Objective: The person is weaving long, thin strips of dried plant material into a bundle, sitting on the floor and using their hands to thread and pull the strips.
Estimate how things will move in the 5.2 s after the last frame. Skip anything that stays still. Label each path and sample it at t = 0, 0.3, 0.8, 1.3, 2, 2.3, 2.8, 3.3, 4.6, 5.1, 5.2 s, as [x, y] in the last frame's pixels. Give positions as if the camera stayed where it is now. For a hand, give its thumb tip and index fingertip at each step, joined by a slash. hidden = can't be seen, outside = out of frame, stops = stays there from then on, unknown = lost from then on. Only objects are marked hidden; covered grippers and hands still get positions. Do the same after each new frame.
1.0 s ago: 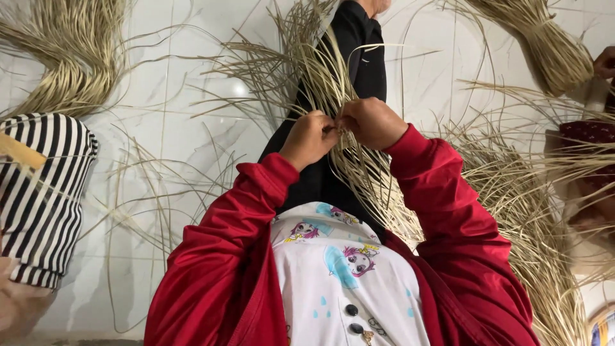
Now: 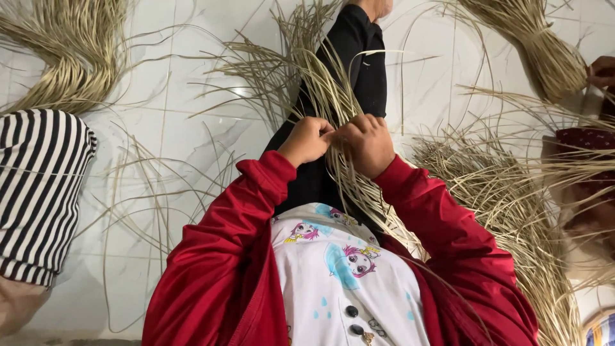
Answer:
partly woven bundle of dried strips: [343, 144] [342, 144] [345, 143] [347, 146] [347, 145] [349, 145] [349, 144] [347, 143] [360, 135] [365, 141] [365, 141]
single long dried strip: [402, 62] [402, 62] [402, 62] [402, 62] [402, 62] [402, 62] [402, 62] [402, 62] [402, 62] [403, 55] [429, 48]
left hand: [333, 133]/[334, 137] [332, 130]/[334, 137] [340, 140]/[338, 137] [340, 144]/[342, 144] [343, 141]/[346, 143] [343, 142]/[343, 144] [343, 144]/[341, 144] [348, 142]/[345, 144] [340, 131]/[335, 134] [311, 117]/[309, 120] [306, 112]/[308, 113]
right hand: [339, 136]/[338, 133] [338, 137]/[339, 140] [350, 136]/[348, 137] [350, 141]/[349, 138] [354, 138]/[351, 140] [354, 147]/[356, 148] [360, 148]/[357, 145] [364, 152]/[364, 145] [483, 170]/[484, 168] [401, 114]/[403, 117] [414, 104]/[416, 102]

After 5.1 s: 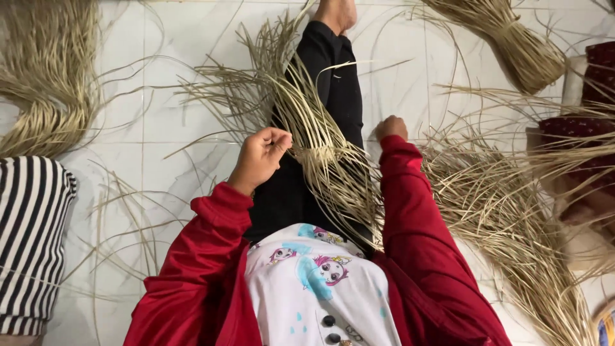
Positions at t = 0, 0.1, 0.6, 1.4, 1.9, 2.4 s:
single long dried strip: [371, 69] [393, 61] [361, 99] [298, 79] [322, 103] [274, 100]
left hand: [289, 138]/[288, 141] [283, 134]/[285, 135] [331, 158]/[321, 144] [234, 136]/[232, 151] [316, 152]/[299, 167] [40, 115]/[25, 91]
right hand: [384, 123]/[386, 125] [393, 112]/[396, 110] [337, 143]/[328, 142] [390, 102]/[388, 84] [320, 137]/[310, 139] [370, 97]/[366, 97]

